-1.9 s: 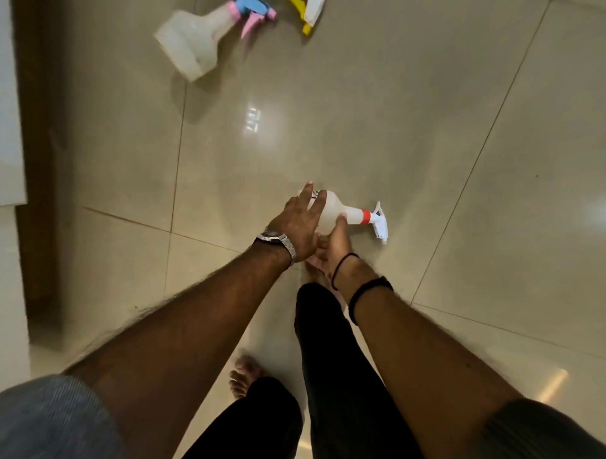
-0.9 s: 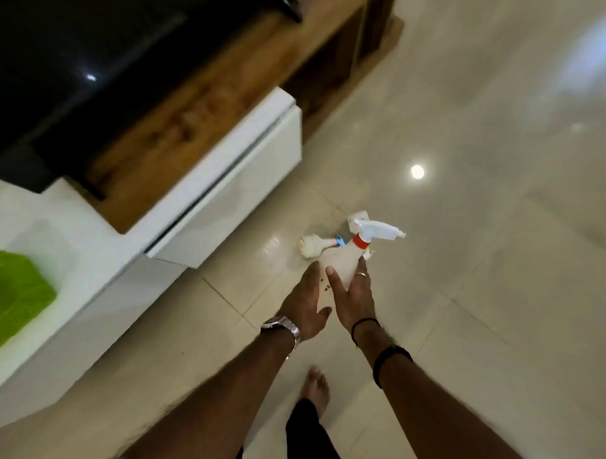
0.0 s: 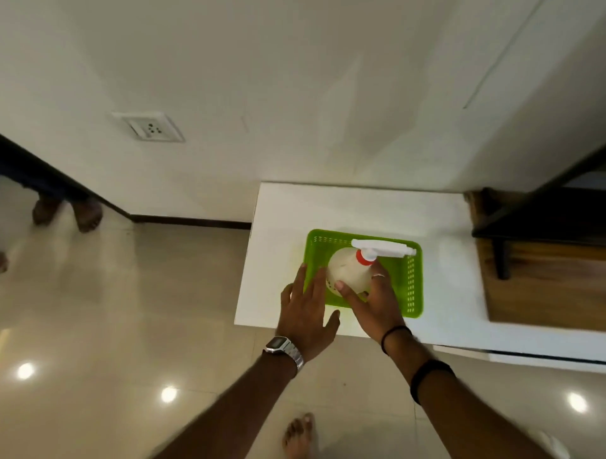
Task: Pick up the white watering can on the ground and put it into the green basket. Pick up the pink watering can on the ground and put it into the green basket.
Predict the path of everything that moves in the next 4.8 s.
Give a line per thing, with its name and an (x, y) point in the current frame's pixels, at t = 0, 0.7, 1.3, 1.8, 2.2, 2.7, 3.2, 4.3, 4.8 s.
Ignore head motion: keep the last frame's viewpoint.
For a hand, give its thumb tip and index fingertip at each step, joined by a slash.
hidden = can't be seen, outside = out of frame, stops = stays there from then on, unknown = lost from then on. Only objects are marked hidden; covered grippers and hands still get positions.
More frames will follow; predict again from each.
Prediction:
white spray bottle with red collar: (352, 268) (323, 286) stops
spray bottle with pink and blue trigger: (555, 457) (555, 457) (555, 457) (555, 457) (555, 457) outside outside (421, 292) (358, 261)
left hand: (337, 311)/(320, 267) (313, 343)/(301, 305) (349, 401)/(332, 357) outside/(544, 439) outside outside/(562, 442) outside (424, 331)/(388, 282) (348, 332)/(330, 300)
right hand: (336, 283)/(360, 255) (311, 298)/(336, 282) (396, 393)/(400, 347) outside outside outside outside (414, 307)/(429, 276) (347, 271)/(366, 257)

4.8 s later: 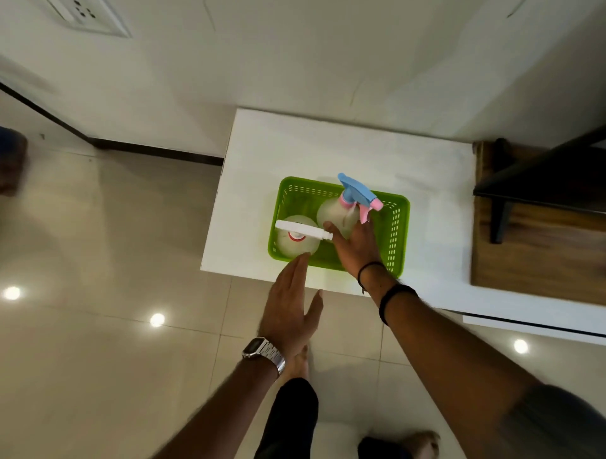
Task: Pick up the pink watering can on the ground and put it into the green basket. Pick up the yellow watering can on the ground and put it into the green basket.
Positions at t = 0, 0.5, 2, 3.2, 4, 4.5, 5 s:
spray bottle with pink and blue trigger: (340, 212) (329, 204) hidden hidden (331, 212) stops
spray bottle with yellow trigger: (542, 433) (542, 433) (542, 433) outside (440, 264) (365, 238) (361, 250)
left hand: (319, 290)/(303, 254) (316, 290)/(305, 254) outside/(598, 436) outside (446, 311)/(402, 259) (327, 306)/(313, 262) (313, 307)/(301, 266)
right hand: (326, 223)/(350, 209) (318, 215)/(341, 199) outside outside (463, 279)/(452, 255) (362, 241)/(379, 237) (356, 256)/(377, 238)

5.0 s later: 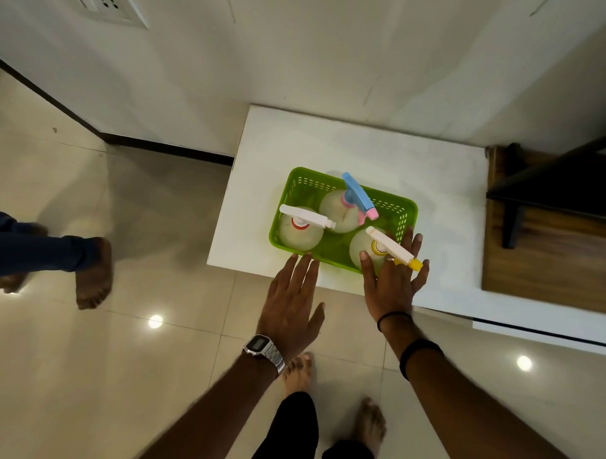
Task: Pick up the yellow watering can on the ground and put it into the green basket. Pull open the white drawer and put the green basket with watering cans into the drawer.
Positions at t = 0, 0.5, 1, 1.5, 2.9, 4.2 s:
white drawer: (323, 271) (323, 271) (323, 271) (323, 271) (343, 299) (323, 372)
left hand: (322, 304)/(311, 262) (334, 322)/(320, 280) (327, 318)/(316, 274) (260, 305)/(229, 292) (304, 349)/(288, 305) outside
right hand: (367, 254)/(388, 236) (376, 254)/(394, 240) (378, 321)/(411, 289) (383, 354)/(389, 327) (322, 346)/(352, 315) outside

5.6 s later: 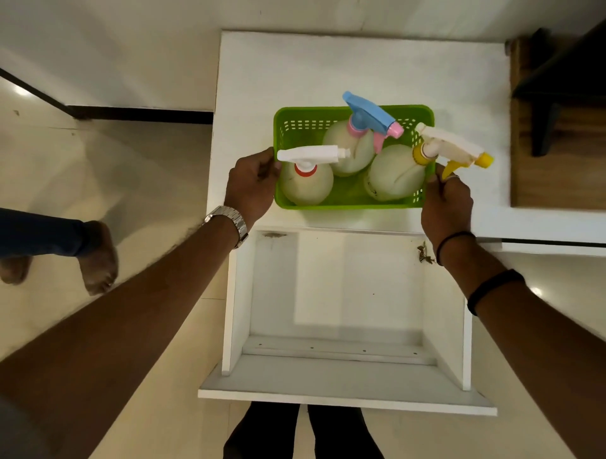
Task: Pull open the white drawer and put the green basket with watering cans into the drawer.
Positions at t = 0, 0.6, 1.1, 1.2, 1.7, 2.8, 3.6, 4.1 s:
white spray bottle with red collar: (307, 179) (285, 311) (287, 328) (289, 324) (284, 325) (266, 333) stops
spray bottle with pink and blue trigger: (349, 145) (326, 275) (316, 304) (317, 303) (310, 304) (296, 311) (296, 311) hidden
spray bottle with yellow trigger: (398, 170) (371, 303) (348, 325) (348, 325) (340, 325) (323, 334) stops
green plastic basket: (354, 159) (333, 289) (320, 316) (321, 315) (314, 317) (296, 324) stops
white drawer: (347, 322) (347, 322) (347, 322) (347, 322) (347, 322) (347, 322) (358, 290) (357, 254)
left hand: (278, 163)/(292, 156) (255, 299)/(254, 282) (268, 306)/(283, 311) (271, 302)/(286, 308) (267, 295)/(273, 294) (261, 398)/(288, 401) (259, 302)/(291, 306) (256, 240)/(294, 260)
right hand: (434, 176)/(422, 188) (406, 318)/(402, 296) (372, 336)/(369, 322) (372, 334)/(367, 323) (364, 317)/(358, 316) (408, 414)/(381, 428) (421, 311)/(397, 315) (422, 247)/(398, 258)

